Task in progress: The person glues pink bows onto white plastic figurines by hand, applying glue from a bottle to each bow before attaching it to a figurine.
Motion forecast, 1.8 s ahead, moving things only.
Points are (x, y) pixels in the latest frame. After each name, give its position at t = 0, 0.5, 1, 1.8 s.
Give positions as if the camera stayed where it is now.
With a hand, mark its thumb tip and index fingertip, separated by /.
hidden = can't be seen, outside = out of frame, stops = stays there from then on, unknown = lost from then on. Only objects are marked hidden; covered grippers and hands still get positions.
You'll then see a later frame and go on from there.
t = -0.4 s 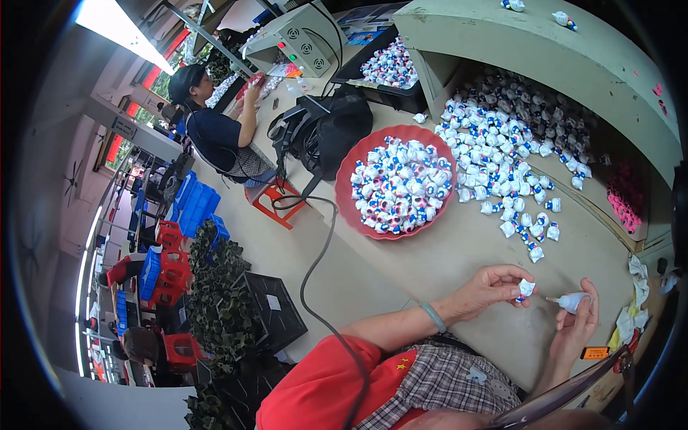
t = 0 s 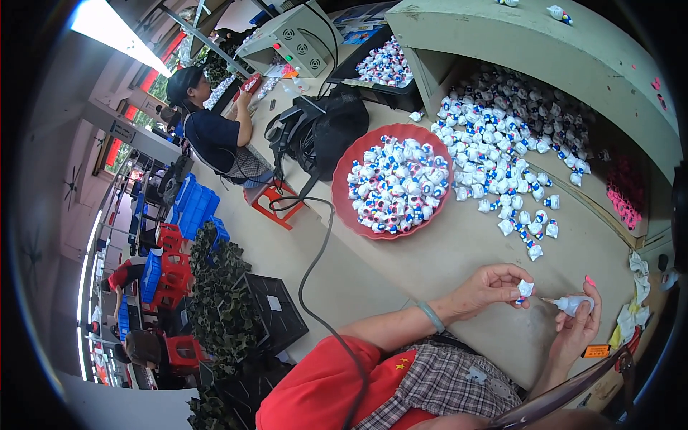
left hand: (518, 292)/(531, 281) (514, 287)/(522, 271) stops
right hand: (588, 301)/(587, 284) (572, 308)/(582, 289) (569, 316)/(582, 293) (564, 313)/(576, 292)

